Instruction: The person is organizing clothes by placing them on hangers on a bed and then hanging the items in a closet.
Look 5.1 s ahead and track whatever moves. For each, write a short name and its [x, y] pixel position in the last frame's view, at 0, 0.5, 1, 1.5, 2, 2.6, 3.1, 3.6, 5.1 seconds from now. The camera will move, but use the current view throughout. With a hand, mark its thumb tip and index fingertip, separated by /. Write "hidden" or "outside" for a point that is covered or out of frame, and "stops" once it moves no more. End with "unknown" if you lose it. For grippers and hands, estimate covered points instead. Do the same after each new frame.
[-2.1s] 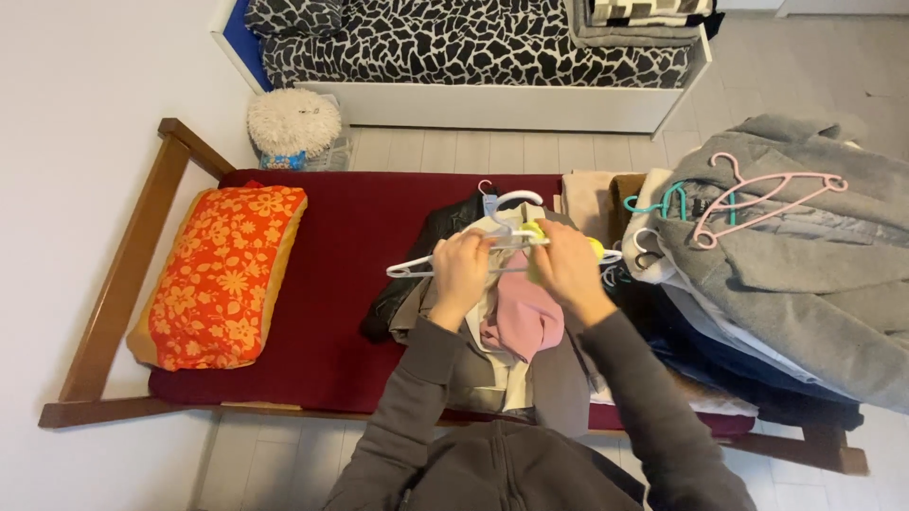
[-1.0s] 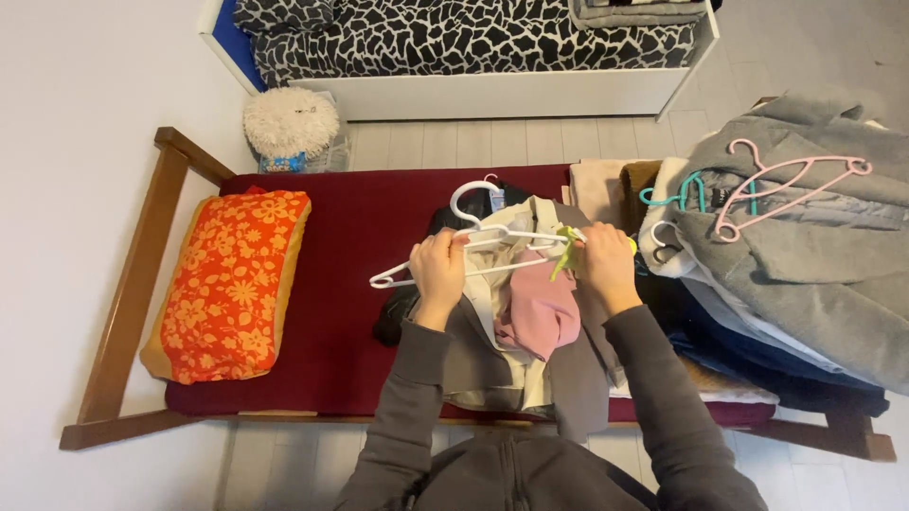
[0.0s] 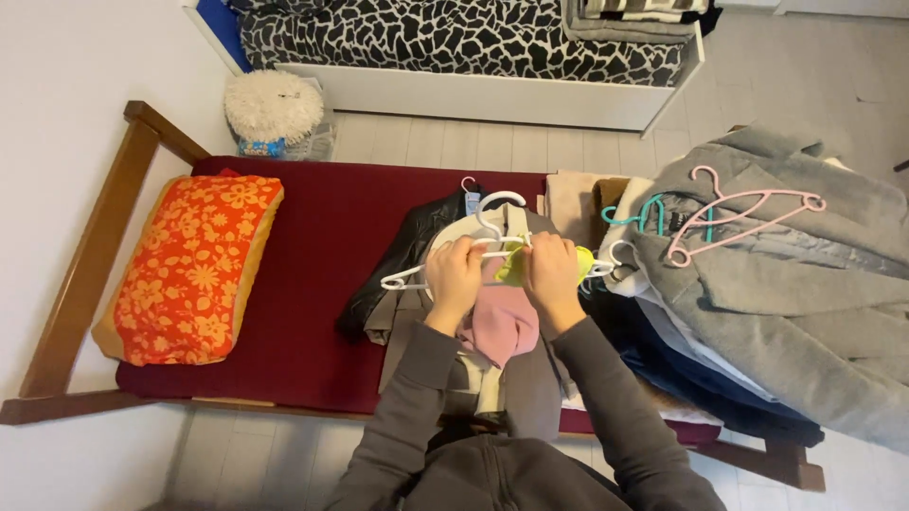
white plastic hanger: [497, 248] [502, 244] [472, 236] [469, 233] [488, 236] [492, 239] [500, 242] [489, 244] [489, 291]
neon yellow cloth: [523, 261] [537, 256] [557, 254] [545, 254] [519, 253] [516, 256] [528, 258] [564, 264] [502, 254]
left hand: [488, 244]/[474, 256] [494, 236]/[480, 246] [458, 224]/[448, 237] [452, 224]/[442, 236] [474, 227]/[462, 240] [477, 234]/[470, 245] [490, 239]/[479, 248] [473, 237]/[466, 248] [496, 266]/[488, 269]
right hand: [523, 248]/[528, 246] [540, 244]/[547, 247] [577, 242]/[581, 241] [559, 245]/[564, 237] [530, 241]/[536, 236] [528, 244]/[531, 237] [538, 247]/[542, 246] [590, 259]/[586, 248] [502, 232]/[515, 230]

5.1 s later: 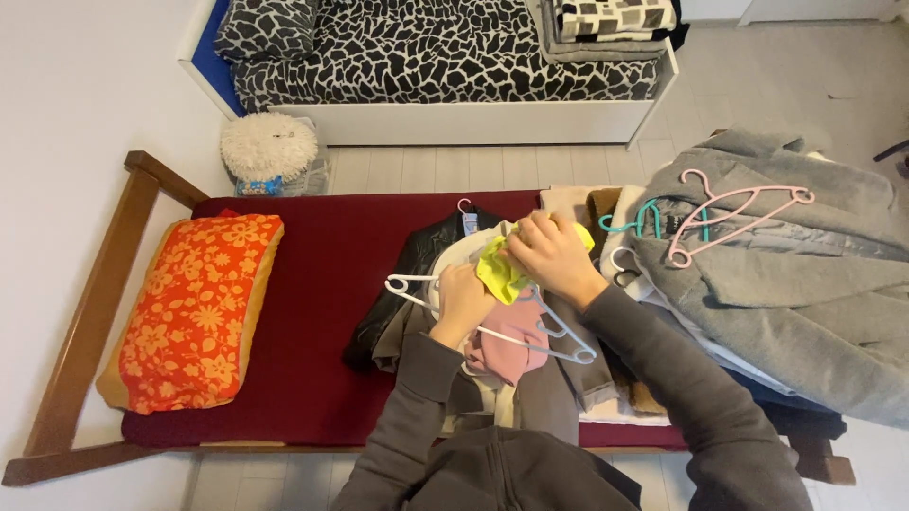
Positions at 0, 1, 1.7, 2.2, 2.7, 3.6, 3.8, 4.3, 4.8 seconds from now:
white plastic hanger: [497, 304] [497, 292] [500, 290] [497, 276] [488, 268] [463, 264] [460, 268] [454, 237] [458, 230]
neon yellow cloth: [508, 265] [522, 224] [556, 252] [638, 250] [748, 274] [755, 279] stops
pink garment: [511, 335] [511, 335] [511, 335] [511, 335] [511, 335] [511, 328] [510, 331] [495, 295] [499, 281]
left hand: [501, 279]/[494, 283] [516, 266]/[504, 271] [511, 272]/[501, 275] [490, 256]/[480, 265] [470, 255]/[466, 265] [447, 259]/[442, 269] [444, 265]/[440, 274] [438, 239]/[435, 243] [442, 236]/[437, 237]
right hand: [505, 245]/[518, 242] [555, 211]/[560, 241] [559, 240]/[561, 240] [664, 220]/[656, 233] [775, 248]/[780, 256] [530, 330]/[542, 315] [523, 345]/[533, 346] [518, 259]/[516, 262] [536, 259]/[528, 260]

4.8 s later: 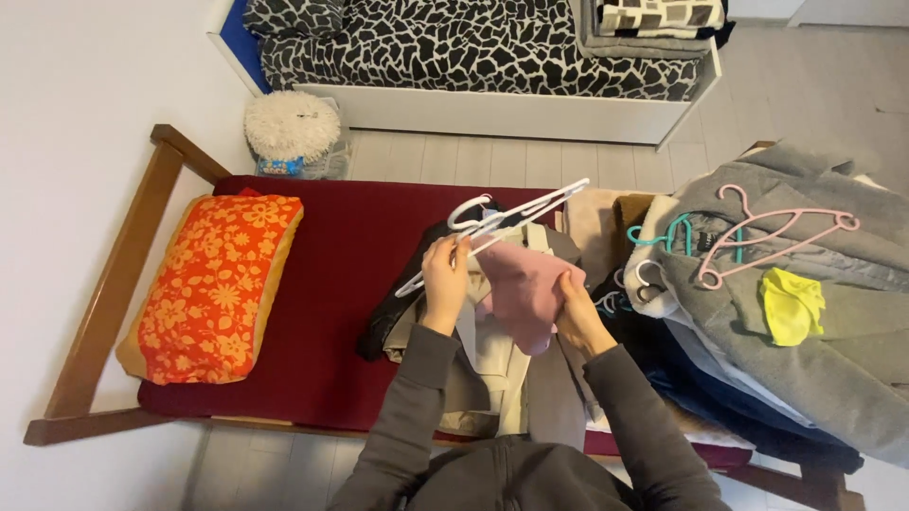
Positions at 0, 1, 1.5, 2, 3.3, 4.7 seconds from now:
white plastic hanger: [486, 233] [540, 275] [516, 293] [528, 302] [532, 326] [556, 273]
pink garment: [525, 291] [530, 276] [513, 309] [511, 297] [518, 228] [496, 288]
left hand: [469, 238]/[462, 239] [521, 266]/[518, 274] [523, 265]/[516, 269] [514, 260]/[510, 261] [497, 209]/[507, 194] [482, 240]/[480, 262]
right hand: [563, 267]/[553, 267] [565, 258]/[562, 266] [523, 271]/[516, 278] [532, 281]/[534, 292] [543, 288]/[540, 292] [584, 235]/[576, 248]

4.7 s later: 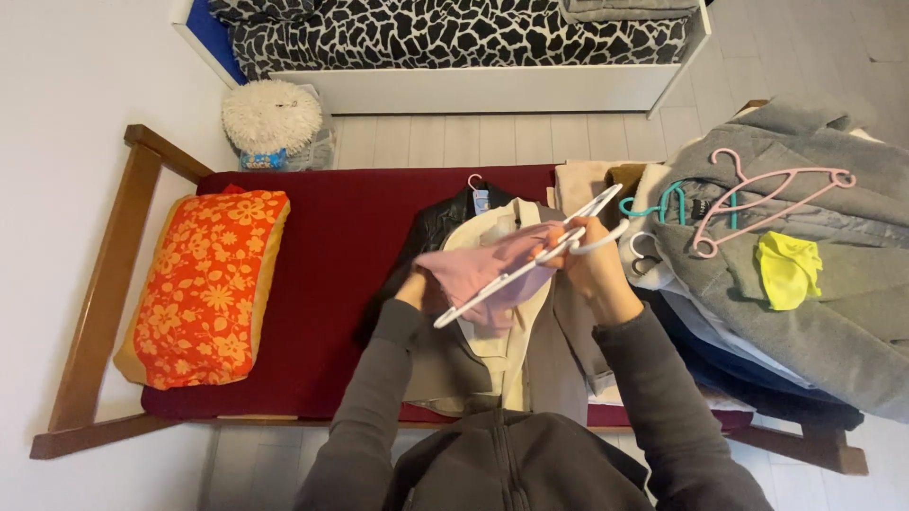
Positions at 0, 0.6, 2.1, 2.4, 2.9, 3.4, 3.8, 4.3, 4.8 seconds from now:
white plastic hanger: [547, 253] [558, 255] [524, 198] [518, 195] [520, 201] [533, 217] [566, 241] [590, 279] [578, 268]
pink garment: [486, 273] [517, 273] [517, 258] [513, 253] [526, 265] [524, 260] [532, 293] [552, 309] [534, 282]
cream white blazer: [500, 329] [500, 329] [500, 329] [500, 329] [500, 329] [500, 329] [500, 329] [491, 259] [504, 255]
left hand: [470, 223]/[470, 246] [494, 254]/[497, 252] [493, 211]/[492, 209] [489, 206]/[486, 203] [488, 208]/[486, 210] [497, 220]/[500, 219] [424, 211]/[429, 207] [447, 253]/[451, 252] [483, 236]/[482, 239]
right hand: [572, 212]/[566, 226] [575, 216]/[563, 233] [550, 222]/[561, 209] [540, 221]/[542, 219] [572, 215]/[568, 222] [564, 228]/[590, 197] [597, 246]/[603, 244] [625, 282]/[630, 286] [600, 273]/[607, 274]

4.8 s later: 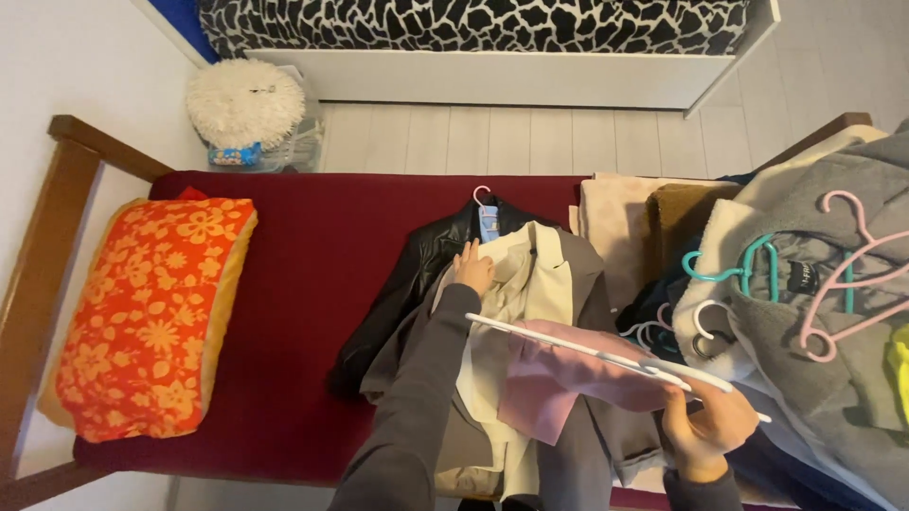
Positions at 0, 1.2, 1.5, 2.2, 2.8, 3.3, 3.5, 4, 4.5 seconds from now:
white plastic hanger: [632, 363] [621, 379] [666, 378] [627, 368] [615, 405] [576, 510] outside outside [522, 448]
pink garment: [565, 376] [562, 415] [579, 434] [582, 443] [597, 501] outside outside outside outside
cream white blazer: [518, 305] [508, 326] [482, 373] [477, 506] outside outside outside outside [599, 506]
left hand: [490, 268]/[489, 270] [457, 248]/[461, 227] [476, 224]/[472, 244] [570, 377]/[536, 354] [571, 416]/[547, 352] [530, 500]/[514, 460] outside/[530, 504] outside [430, 453]/[434, 448]
right hand: [671, 380]/[678, 377] [662, 400]/[670, 401] [725, 409]/[723, 416] [665, 401]/[671, 406] [643, 418]/[648, 424] [633, 449]/[621, 444] [524, 437]/[534, 420] [588, 367]/[585, 335] [744, 341]/[745, 346]

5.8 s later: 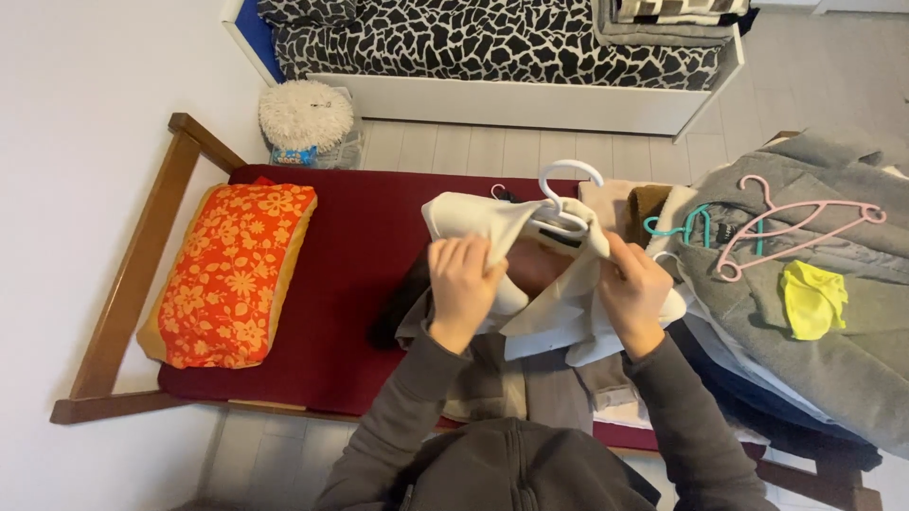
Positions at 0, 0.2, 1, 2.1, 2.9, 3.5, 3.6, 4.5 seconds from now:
white plastic hanger: [560, 221] [582, 228] [692, 339] [541, 233] [548, 243] [548, 241] [552, 240] [582, 223]
cream white blazer: [547, 291] [557, 290] [569, 323] [519, 309] [519, 315] [533, 314] [541, 329] [573, 321]
taupe gray blazer: [525, 380] [525, 380] [525, 380] [493, 192] [495, 196] [484, 188] [488, 214] [480, 223]
left hand: [497, 255]/[489, 253] [484, 263]/[479, 260] [411, 259]/[417, 258] [450, 235]/[453, 238] [463, 239]/[454, 230] [498, 245]/[493, 229] [526, 263]/[517, 249] [530, 262]/[522, 249]
right hand: [612, 246]/[603, 236] [632, 251]/[624, 243] [713, 346]/[714, 324] [567, 245]/[567, 237] [574, 258]/[573, 249] [580, 265]/[580, 254] [584, 270]/[583, 257] [609, 254]/[616, 245]

